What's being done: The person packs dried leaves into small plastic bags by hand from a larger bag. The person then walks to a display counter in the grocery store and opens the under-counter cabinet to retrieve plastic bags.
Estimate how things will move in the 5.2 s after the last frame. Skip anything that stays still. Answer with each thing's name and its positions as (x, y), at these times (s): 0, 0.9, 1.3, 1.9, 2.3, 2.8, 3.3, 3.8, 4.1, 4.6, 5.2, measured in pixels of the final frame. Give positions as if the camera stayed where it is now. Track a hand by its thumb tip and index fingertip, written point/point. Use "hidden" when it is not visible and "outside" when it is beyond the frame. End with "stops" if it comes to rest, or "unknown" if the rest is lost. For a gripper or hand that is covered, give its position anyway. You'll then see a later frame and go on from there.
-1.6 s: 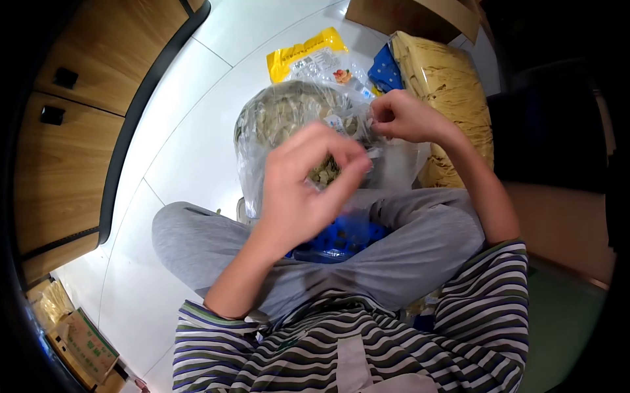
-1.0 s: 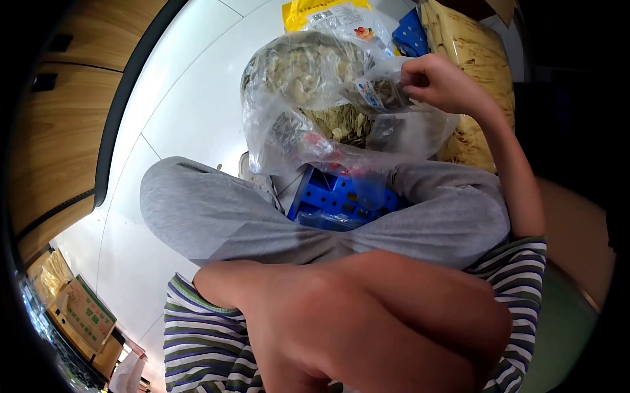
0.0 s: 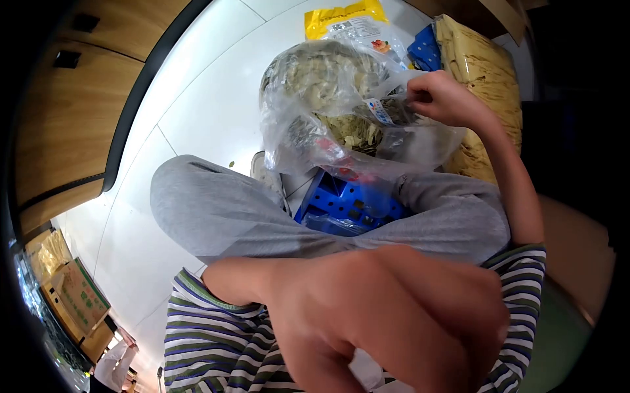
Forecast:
small clear plastic bag of dried leaves: (388, 108) (383, 124) (387, 106) (395, 107) (397, 99) (392, 96) (388, 107) (351, 112) (336, 116) (335, 120) (350, 116)
left hand: outside (371, 164)/(387, 79) (376, 128)/(396, 55) (387, 132)/(404, 64) (399, 124)/(418, 52) (395, 119)/(407, 47) (390, 127)/(411, 62) (348, 133)/(355, 84) (327, 137)/(348, 91) (325, 140)/(346, 93) (335, 136)/(353, 90)
right hand: (417, 104)/(419, 102) (394, 115)/(402, 119) (399, 103)/(401, 110) (423, 99)/(424, 99) (418, 88)/(414, 83) (407, 100)/(403, 102) (395, 102)/(393, 99) (390, 138)/(386, 131) (374, 131)/(372, 121) (370, 139)/(369, 135) (399, 114)/(401, 114)

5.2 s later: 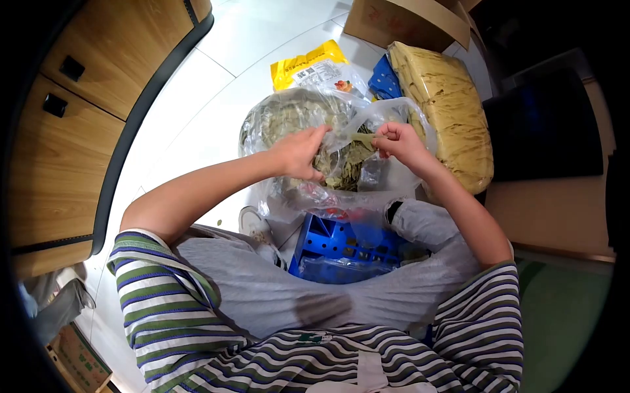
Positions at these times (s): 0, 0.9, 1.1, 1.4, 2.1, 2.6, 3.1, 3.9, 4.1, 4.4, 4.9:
small clear plastic bag of dried leaves: (328, 154) (331, 151) (330, 152) (330, 151) (336, 155) (334, 152) (335, 152) (335, 155) (337, 156) (336, 151) (342, 156)
dried bay leaf: (365, 139) (358, 136) (353, 140) (350, 149) (349, 146) (347, 149) (347, 151) (339, 146) hidden hidden hidden
left hand: (318, 176)/(326, 129) (323, 175)/(325, 128) (324, 173)/(325, 127) (324, 174)/(326, 127) (327, 176)/(330, 130) (328, 173)/(330, 127) (329, 176)/(333, 128) (330, 174)/(337, 128) (331, 176)/(339, 130) (330, 170)/(335, 124) (333, 174)/(340, 128)
right hand: (372, 142)/(374, 142) (362, 144)/(360, 138) (357, 152)/(355, 144) (359, 156)/(358, 149) (349, 146)/(351, 143) (352, 145)/(354, 151) (351, 150)/(354, 154) (335, 157)/(339, 160) (338, 156)/(343, 160) (343, 151)/(347, 157) (353, 152)/(357, 154)

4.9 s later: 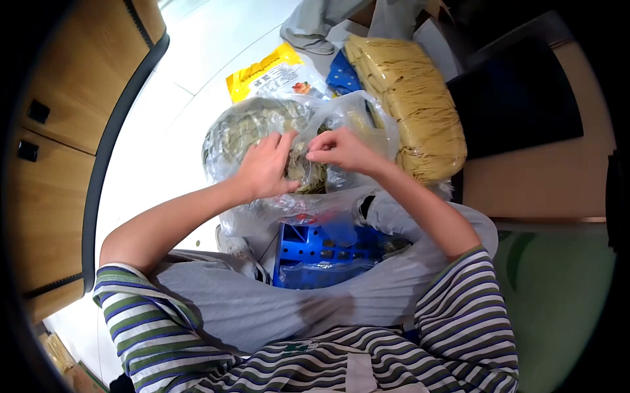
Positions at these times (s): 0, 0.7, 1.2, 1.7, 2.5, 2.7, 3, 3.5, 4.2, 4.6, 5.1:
small clear plastic bag of dried leaves: (298, 162) (294, 165) (291, 157) (296, 158) (240, 142) (216, 154) (209, 151) (211, 159) (202, 146) (204, 134) (208, 139)
left hand: (293, 182)/(292, 134) (294, 181)/(291, 133) (291, 175)/(289, 126) (292, 178)/(287, 131) (250, 180)/(219, 132) (234, 198)/(187, 146) (231, 190)/(193, 139) (235, 182)/(196, 130) (229, 171)/(192, 131) (232, 163)/(202, 133) (225, 174)/(208, 133)
right hand: (309, 156)/(314, 157) (297, 155)/(298, 150) (292, 151)/(292, 146) (299, 143)/(299, 140) (241, 132)/(244, 134) (224, 142)/(213, 136) (218, 158)/(194, 141) (223, 160)/(212, 142) (220, 166)/(219, 160) (216, 148)/(229, 141) (220, 157)/(222, 151)

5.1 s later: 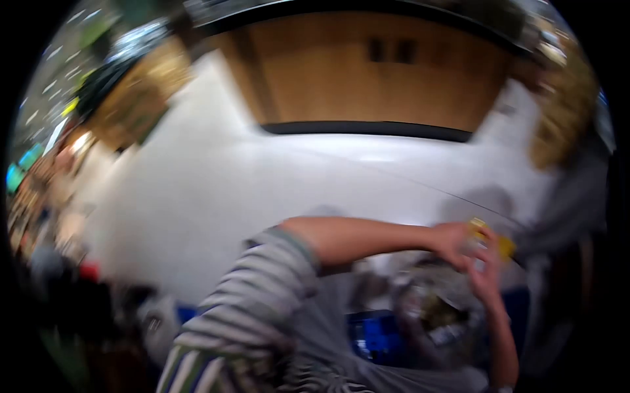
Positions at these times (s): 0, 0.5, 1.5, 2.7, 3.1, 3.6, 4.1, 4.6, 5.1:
small clear plastic bag of dried leaves: (474, 251) (469, 263) (450, 258) (462, 255) (459, 261) (462, 269) (466, 279) (486, 251) (506, 256)
left hand: (462, 271)/(474, 247) (458, 281)/(481, 239) (452, 284)/(473, 268) (446, 269)/(452, 253) (439, 275)/(449, 258) (444, 287)/(460, 270) (447, 286)/(460, 266) (475, 264)/(496, 239) (526, 241)/(518, 236)
right hand: (466, 262)/(468, 261) (474, 260)/(478, 246) (478, 253)/(477, 252) (470, 258)/(473, 245) (475, 257)/(475, 250) (473, 275)/(472, 275) (471, 271)/(474, 269) (511, 250)/(500, 255) (516, 265)/(509, 264)

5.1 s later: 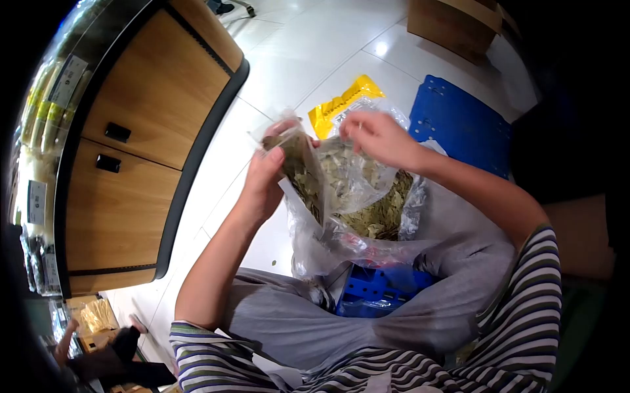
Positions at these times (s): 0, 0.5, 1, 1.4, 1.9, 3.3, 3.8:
small clear plastic bag of dried leaves: (298, 172) (297, 195) (298, 193) (273, 206) (291, 196) (315, 213) (323, 208)
broad dried bay leaf: hidden hidden hidden hidden hidden (351, 202) (332, 200)
left hand: (274, 145)/(297, 121) (315, 172)/(332, 150) (311, 163)/(324, 151) (276, 180)/(285, 148) (301, 216)/(286, 166) (311, 236)/(308, 187) (333, 233)/(303, 184)
right hand: (348, 129)/(343, 136) (315, 173)/(293, 169) (319, 163)/(312, 163) (314, 128)/(289, 112) (404, 226)/(399, 223) (360, 193)/(367, 194) (331, 193)/(345, 196)

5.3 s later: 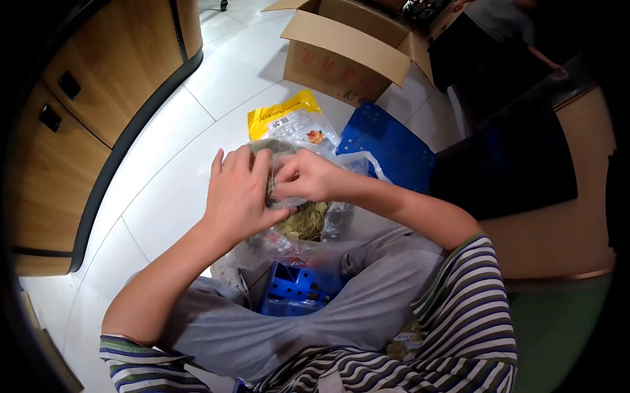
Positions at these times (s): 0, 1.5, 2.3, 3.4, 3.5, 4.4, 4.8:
small clear plastic bag of dried leaves: (278, 182) (276, 184) (285, 185) (249, 186) (251, 186) (279, 200) (283, 205)
bunch of dried bay leaves: hidden hidden hidden hidden hidden (297, 177) (293, 196)
left hand: (281, 210)/(264, 156) (287, 203)/(272, 154) (281, 202)/(282, 151) (245, 207)/(252, 162) (247, 210)/(254, 163) (277, 224)/(286, 171) (281, 228)/(290, 180)
right hand: (278, 198)/(276, 196) (276, 183)/(276, 183) (275, 178)/(277, 159) (309, 221)/(310, 219) (310, 218)/(310, 215) (315, 172)/(310, 164) (311, 195)/(298, 189)

